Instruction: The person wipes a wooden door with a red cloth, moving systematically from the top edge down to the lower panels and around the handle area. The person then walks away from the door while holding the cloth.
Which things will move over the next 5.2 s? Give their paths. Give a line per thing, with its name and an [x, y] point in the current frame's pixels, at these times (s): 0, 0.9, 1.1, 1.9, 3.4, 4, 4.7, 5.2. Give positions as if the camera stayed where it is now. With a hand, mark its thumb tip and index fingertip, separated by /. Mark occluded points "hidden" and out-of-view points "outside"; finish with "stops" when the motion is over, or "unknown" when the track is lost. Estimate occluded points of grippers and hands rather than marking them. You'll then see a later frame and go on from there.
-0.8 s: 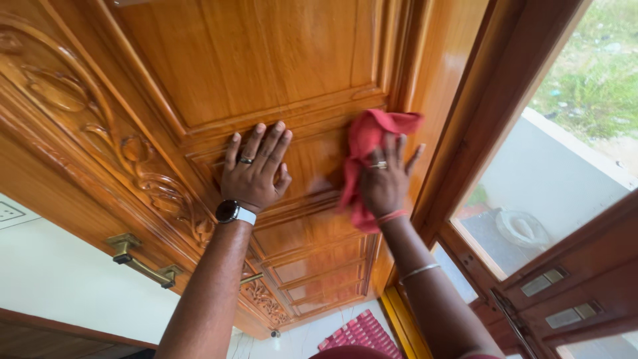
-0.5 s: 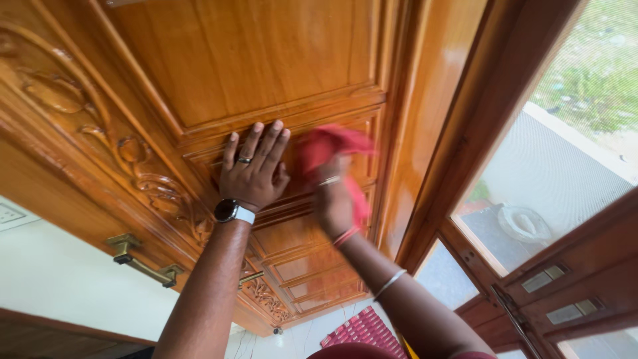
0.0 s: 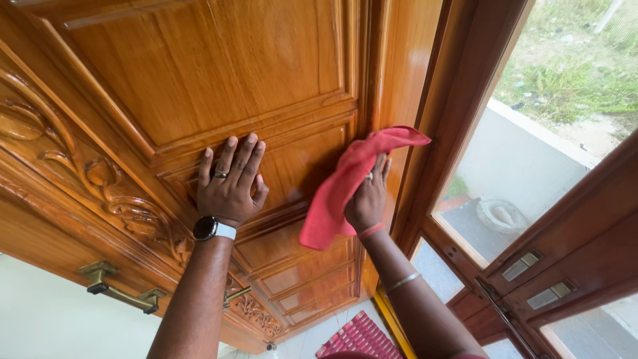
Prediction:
red cloth: [349, 179] [352, 184] [352, 179] [230, 173] outside outside outside hidden
left hand: [255, 174]/[260, 143] [254, 173]/[260, 142] [254, 173]/[259, 142] [251, 173]/[246, 141] [508, 331]/[513, 299] outside outside unknown
right hand: [347, 181]/[368, 150] [342, 191]/[348, 167] [344, 188]/[350, 166] [219, 166]/[210, 157] outside outside outside unknown

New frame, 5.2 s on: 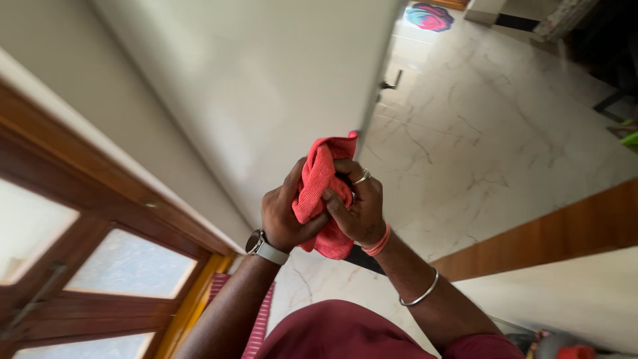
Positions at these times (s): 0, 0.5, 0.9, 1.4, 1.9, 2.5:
red cloth: [323, 191] [505, 167] [630, 146] [507, 50] outside outside
left hand: [331, 205]/[307, 156] [499, 176]/[493, 135] [625, 150]/[632, 108] [519, 34]/[503, 27] outside outside
right hand: [324, 189]/[327, 166] [530, 157]/[532, 148] outside [520, 39]/[533, 21] outside outside

